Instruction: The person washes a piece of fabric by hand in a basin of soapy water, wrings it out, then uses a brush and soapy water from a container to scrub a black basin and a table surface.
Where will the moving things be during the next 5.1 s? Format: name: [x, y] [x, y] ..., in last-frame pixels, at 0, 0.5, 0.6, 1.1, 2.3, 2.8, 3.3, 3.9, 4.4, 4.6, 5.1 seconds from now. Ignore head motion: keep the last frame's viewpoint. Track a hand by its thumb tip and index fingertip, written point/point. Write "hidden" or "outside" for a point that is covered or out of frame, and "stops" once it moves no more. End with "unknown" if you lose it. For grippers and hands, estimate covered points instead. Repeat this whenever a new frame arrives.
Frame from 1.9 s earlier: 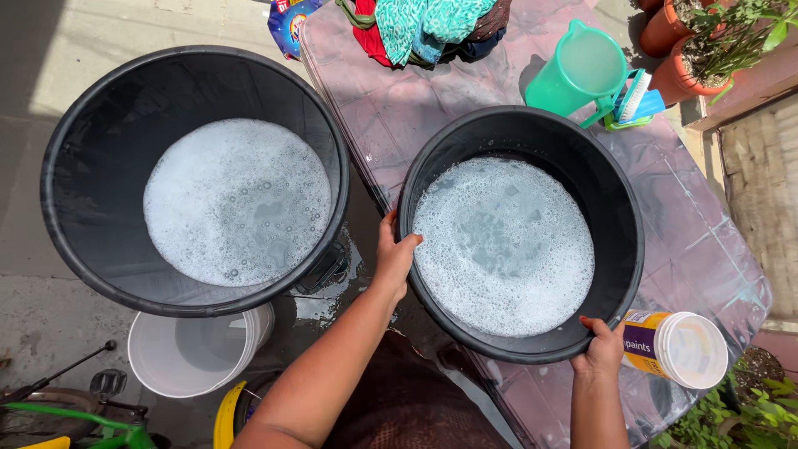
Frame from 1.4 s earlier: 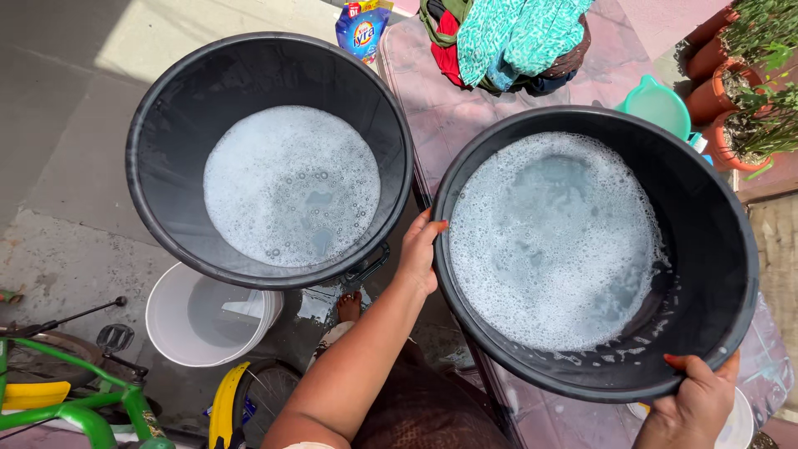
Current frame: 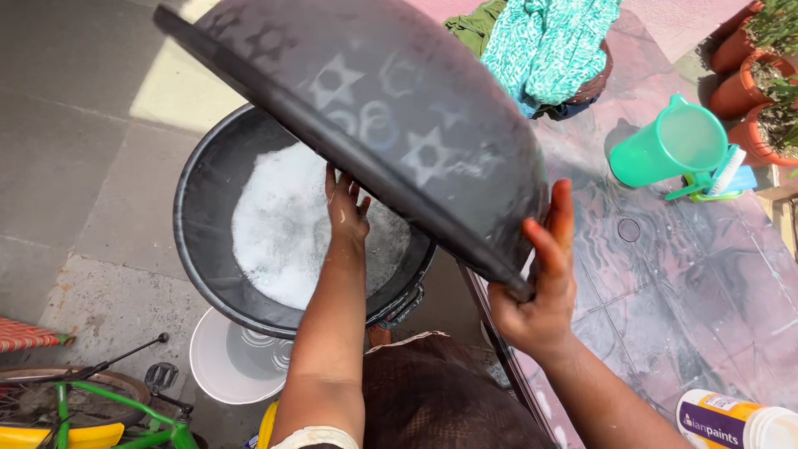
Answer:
black plastic basin: [374, 118] [573, 245] [567, 264] [645, 306] stops
small white paint tub with purple and yellow label: [738, 424] [738, 424] [738, 424] [738, 424] [308, 237] [355, 246] [322, 229] [458, 226] [542, 343] [569, 347] [557, 228]
left hand: [352, 175]/[341, 167] [444, 206]/[446, 187] [455, 215]/[460, 197] [494, 221]/[490, 202] [342, 239]/[340, 240] [367, 269]/[363, 260] [321, 259]/[332, 257] [450, 267]/[468, 266] [631, 381]/[620, 351] [662, 380]/[656, 343] [632, 242]/[614, 207]
right hand: [511, 274]/[530, 237] [587, 373]/[624, 355] [581, 383]/[612, 366] [668, 414]/[729, 425] [544, 299]/[543, 285] [543, 298]/[539, 285] [533, 319]/[563, 285] [548, 316]/[604, 300] [578, 305]/[606, 315] [631, 290]/[625, 315] [585, 306]/[581, 293]

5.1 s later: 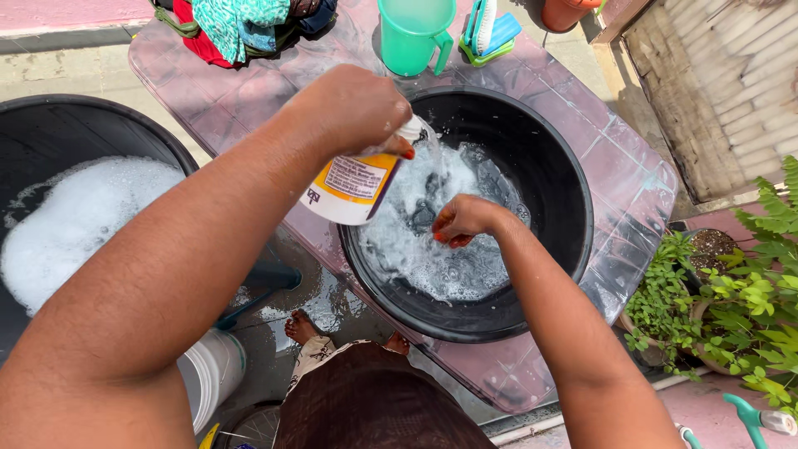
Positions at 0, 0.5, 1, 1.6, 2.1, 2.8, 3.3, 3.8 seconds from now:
black plastic basin: [465, 215] [465, 215] [466, 225] [451, 230] [430, 212] [430, 212] [430, 212] hidden
small white paint tub with purple and yellow label: [359, 175] [299, 135] [298, 157] [298, 157] [298, 157] hidden hidden hidden
left hand: [404, 161]/[377, 133] [335, 167]/[322, 149] [358, 208]/[361, 162] [364, 189]/[377, 146] [384, 205]/[392, 165] [590, 358]/[598, 328] [589, 351]/[593, 323] [565, 321]/[563, 313]
right hand: [441, 229]/[439, 218] [484, 274]/[495, 242] [382, 238]/[386, 229] [464, 293]/[482, 282] [525, 343]/[549, 336] outside/[628, 419] [698, 439]/[693, 426] outside

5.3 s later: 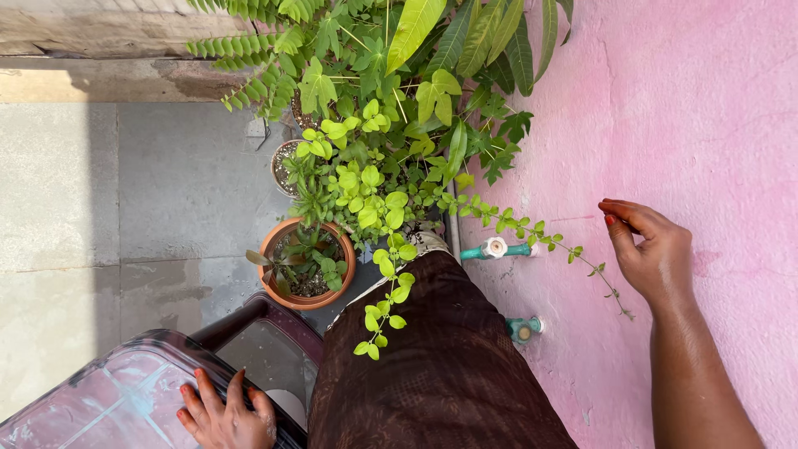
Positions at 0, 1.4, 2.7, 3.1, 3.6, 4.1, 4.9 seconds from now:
left hand: [248, 392]/[238, 374] [255, 399]/[247, 381] outside outside outside outside outside
right hand: [612, 217]/[605, 204] [549, 255]/[539, 242] outside/[455, 445] outside outside outside outside

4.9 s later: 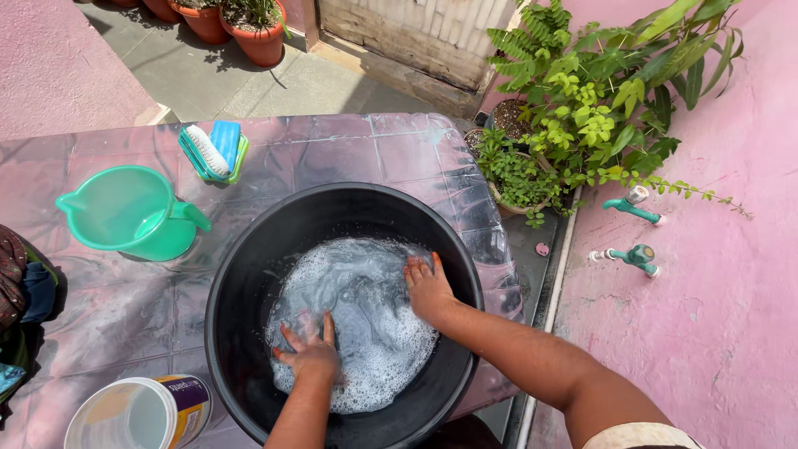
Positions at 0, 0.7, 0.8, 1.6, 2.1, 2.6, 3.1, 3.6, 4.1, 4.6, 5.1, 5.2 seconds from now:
black plastic basin: [344, 324] [356, 329] [384, 325] [612, 282] [766, 339] [763, 331] [599, 322] [354, 307] [374, 275] [342, 305] stops
small white paint tub with purple and yellow label: [137, 415] [137, 415] [137, 415] [137, 415] [137, 415] [137, 415] [137, 415] [137, 415] [137, 415] outside [299, 422] [232, 368]
left hand: [338, 374]/[326, 311] [264, 416]/[233, 373] [290, 409]/[263, 362] [632, 403]/[680, 319] [706, 428]/outside [685, 413]/[779, 401] [445, 362]/[430, 304] [288, 371]/[260, 340] [232, 427]/[195, 397] [206, 443]/[186, 426] [327, 362]/[308, 340] [254, 368]/[229, 351]
right hand: [406, 297]/[405, 265] [471, 320]/[491, 281] [483, 329]/[503, 294] [558, 320]/[544, 315] [559, 311]/[549, 306] [558, 316]/[553, 312] [561, 323]/[564, 324] [410, 327]/[410, 289] [371, 350]/[372, 270] [354, 352]/[347, 282] [351, 267]/[353, 272] [356, 266]/[362, 266]

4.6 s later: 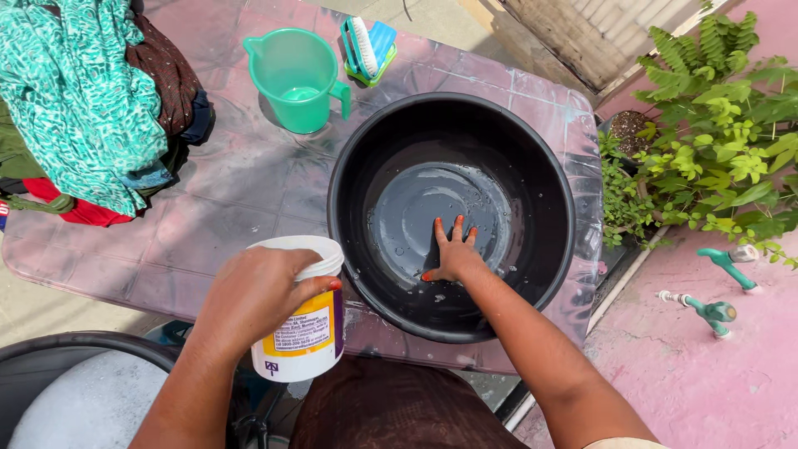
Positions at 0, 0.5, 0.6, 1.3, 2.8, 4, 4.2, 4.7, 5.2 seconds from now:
black plastic basin: [451, 217] [451, 217] [451, 217] [451, 217] [420, 238] [413, 222] [422, 209] [450, 221] [450, 213]
small white paint tub with purple and yellow label: [299, 312] [405, 298] [371, 230] [255, 245] stops
teal scrub brush with white bristles: [359, 47] [359, 47] [359, 47] [359, 47] [437, 105] [544, 194] [563, 240] [614, 263] [619, 198]
left hand: [335, 278]/[317, 262] [458, 256]/[439, 235] [402, 234]/[381, 214] [351, 259]/[338, 235] [330, 307]/[342, 293] [333, 294]/[326, 275] [348, 277]/[302, 252] [369, 270]/[332, 235] [367, 260]/[330, 222]
right hand: [424, 280]/[439, 219] [455, 204]/[453, 210] [460, 206]/[464, 208] [398, 104]/[390, 91] [454, 114]/[439, 106] [541, 221]/[540, 190] [549, 253]/[563, 227] [608, 255]/[607, 246] [593, 215]/[623, 201]

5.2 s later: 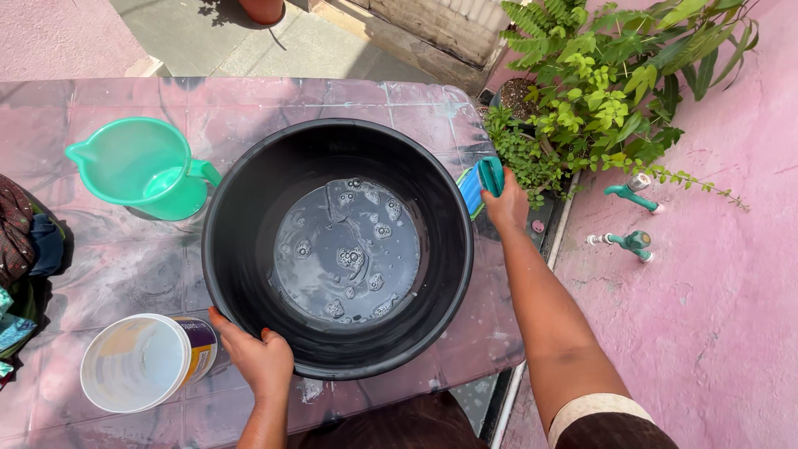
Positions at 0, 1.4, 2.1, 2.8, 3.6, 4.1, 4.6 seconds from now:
black plastic basin: [338, 248] [340, 241] [341, 249] [361, 262] [341, 271] [345, 265] [347, 254]
teal scrub brush with white bristles: [491, 176] [477, 229] [458, 155] [341, 227] [255, 291] [252, 238] [240, 281]
left hand: [266, 331]/[207, 309] [259, 327]/[207, 307] [258, 335]/[203, 315] [253, 309]/[215, 268] [234, 299]/[208, 277] [252, 318]/[208, 279] [260, 320]/[210, 282]
right hand: [485, 193]/[506, 169] [482, 246]/[482, 214] [456, 177]/[469, 139] [342, 238]/[352, 211] [289, 301]/[283, 270] [255, 258]/[274, 228] [256, 282]/[258, 248]

